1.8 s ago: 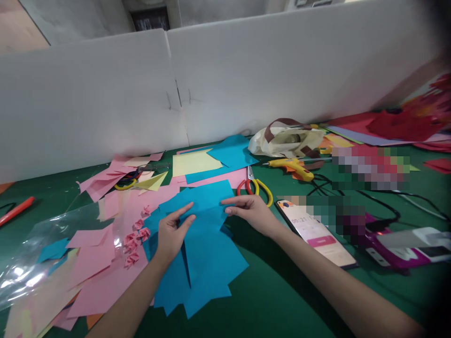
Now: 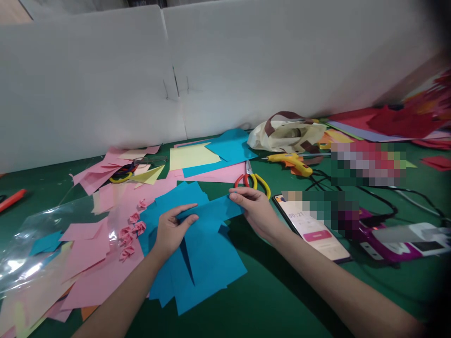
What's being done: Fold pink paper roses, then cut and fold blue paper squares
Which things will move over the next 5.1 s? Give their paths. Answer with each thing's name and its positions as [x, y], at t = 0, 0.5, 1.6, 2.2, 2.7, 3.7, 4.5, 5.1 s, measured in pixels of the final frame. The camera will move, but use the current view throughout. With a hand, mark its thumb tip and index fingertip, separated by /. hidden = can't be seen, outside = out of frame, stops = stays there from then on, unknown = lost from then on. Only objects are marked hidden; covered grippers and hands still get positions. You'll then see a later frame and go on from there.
blue paper sheet: [207, 216] [204, 216] [206, 227] [205, 230] [205, 232] [203, 225] [204, 257] [208, 258]
left hand: [198, 214]/[197, 206] [194, 209]/[189, 200] [190, 213]/[190, 215] [194, 218]/[194, 220] [196, 220]/[196, 221] [188, 211]/[185, 221] [205, 222]/[201, 217] [200, 219]/[204, 216]
right hand: [229, 196]/[231, 193] [227, 196]/[226, 194] [218, 215]/[220, 217] [213, 221]/[215, 225] [207, 223]/[212, 226] [220, 208]/[222, 214] [212, 216]/[212, 217] [209, 247]/[210, 224]

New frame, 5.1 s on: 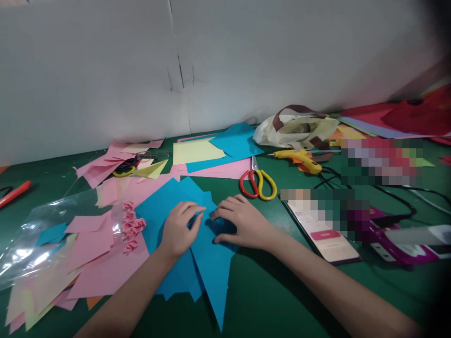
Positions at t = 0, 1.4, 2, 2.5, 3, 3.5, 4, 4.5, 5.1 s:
blue paper sheet: [211, 253] [212, 237] [214, 234] [213, 213] [210, 222] [206, 209] [207, 214] [207, 222] [202, 213]
left hand: [204, 215]/[208, 212] [225, 250]/[222, 213] [222, 245]/[212, 202] [201, 214]/[206, 200] [207, 218]/[210, 219] [188, 210]/[193, 215] [193, 215]/[199, 218] [196, 218]/[200, 222] [173, 200]/[176, 203]
right hand: [213, 242]/[214, 220] [243, 207]/[233, 199] [229, 205]/[232, 190] [226, 201]/[232, 177] [218, 213]/[215, 217] [232, 199]/[231, 203] [225, 210]/[220, 207] [216, 222]/[215, 213] [231, 203]/[227, 206]

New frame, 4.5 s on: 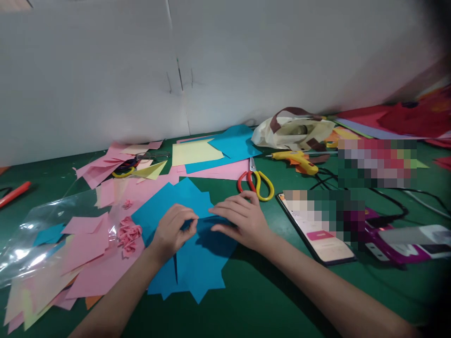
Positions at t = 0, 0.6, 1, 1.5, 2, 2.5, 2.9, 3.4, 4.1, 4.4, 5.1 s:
blue paper sheet: [204, 223] [200, 213] [202, 205] [208, 218] [214, 244] [214, 250] [212, 251] [211, 252] [211, 252] [210, 252] [206, 241]
left hand: [194, 218]/[197, 222] [171, 200]/[174, 204] [183, 200]/[181, 196] [186, 198]/[182, 204] [198, 212]/[198, 200] [204, 221]/[207, 214] [205, 217]/[207, 219] [206, 219]/[207, 219] [205, 217]/[207, 220] [204, 216]/[205, 220] [216, 234]/[212, 207]
right hand: [213, 222]/[212, 213] [228, 203]/[224, 207] [228, 208]/[222, 208] [244, 198]/[212, 212] [243, 192]/[205, 195] [213, 216]/[209, 207] [211, 216]/[208, 215] [210, 217]/[209, 214] [210, 217]/[210, 218] [211, 216]/[210, 215] [223, 209]/[217, 204]

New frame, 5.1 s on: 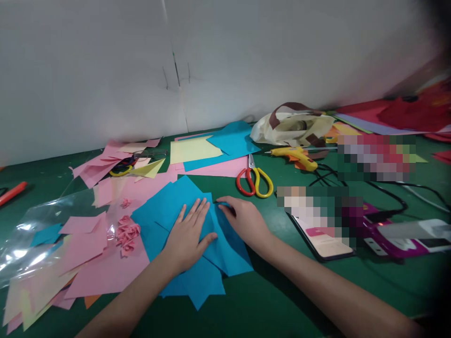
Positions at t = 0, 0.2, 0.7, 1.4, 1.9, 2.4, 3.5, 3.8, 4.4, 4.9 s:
blue paper sheet: [206, 238] [207, 239] [210, 230] [200, 221] [198, 218] [204, 230] [198, 236] [199, 235] [194, 235] [190, 221]
left hand: [216, 232]/[211, 204] [212, 226]/[208, 206] [206, 219]/[199, 201] [193, 208]/[188, 195] [187, 206]/[184, 195] [194, 210]/[183, 204] [213, 228]/[212, 206] [213, 228]/[213, 210] [219, 242]/[220, 224] [215, 233]/[217, 214]
right hand: [223, 206]/[216, 202] [223, 208]/[215, 205] [221, 204]/[215, 194] [208, 221]/[205, 209] [213, 214]/[206, 208] [225, 192]/[208, 192] [227, 211]/[215, 202] [228, 212]/[215, 205] [231, 212]/[218, 206] [224, 208]/[219, 202]

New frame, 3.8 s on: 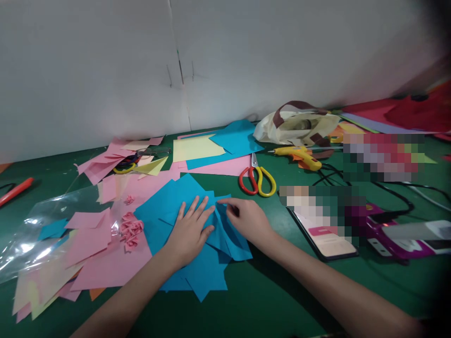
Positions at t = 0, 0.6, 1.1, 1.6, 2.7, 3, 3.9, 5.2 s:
blue paper sheet: [201, 232] [196, 232] [193, 218] [192, 218] [192, 218] [192, 218] [192, 218] [209, 234]
blue paper strip: hidden hidden [228, 208] [228, 208] [228, 209] [228, 209] [229, 208] [241, 187]
left hand: [215, 225]/[215, 208] [221, 239]/[222, 221] [217, 231]/[219, 212] [213, 238]/[230, 227] unknown
right hand: [230, 210]/[218, 203] [233, 210]/[220, 204] [227, 206]/[221, 200] [227, 207]/[222, 200] [226, 208]/[222, 198] [227, 208]/[223, 198] [228, 206]/[224, 197] [235, 190]/[228, 185]

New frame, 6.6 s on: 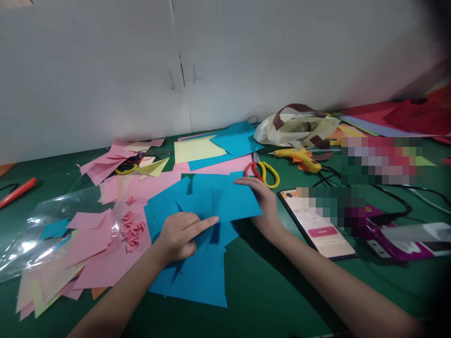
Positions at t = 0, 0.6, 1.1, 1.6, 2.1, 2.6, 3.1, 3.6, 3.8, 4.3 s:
blue paper sheet: [220, 199] [224, 165] [205, 194] [222, 187] [210, 203] hidden hidden hidden hidden hidden
pile of blue paper squares: [188, 253] [188, 253] [188, 253] [188, 253] [188, 253] [189, 258] [183, 252] [186, 246] [181, 250] [179, 252]
blue paper square: hidden [203, 235] [203, 235] [198, 239] [113, 198] [186, 224] [183, 224] [180, 214] [178, 220] [173, 220]
left hand: [200, 228]/[216, 218] [180, 206]/[186, 178] [190, 197]/[177, 179] [195, 241]/[191, 208] [115, 220]/[112, 220] [202, 245]/[196, 223] [192, 248]/[181, 232] [190, 233]/[164, 213] [189, 238]/[166, 218] [190, 235]/[172, 217]
right hand: [245, 191]/[236, 185] [235, 196]/[231, 198] [236, 196]/[232, 174] [242, 185]/[242, 171] [231, 195]/[223, 185] [214, 220]/[217, 195] [201, 223]/[222, 198] [198, 219]/[220, 192] [196, 219]/[222, 192] [203, 227]/[204, 229]

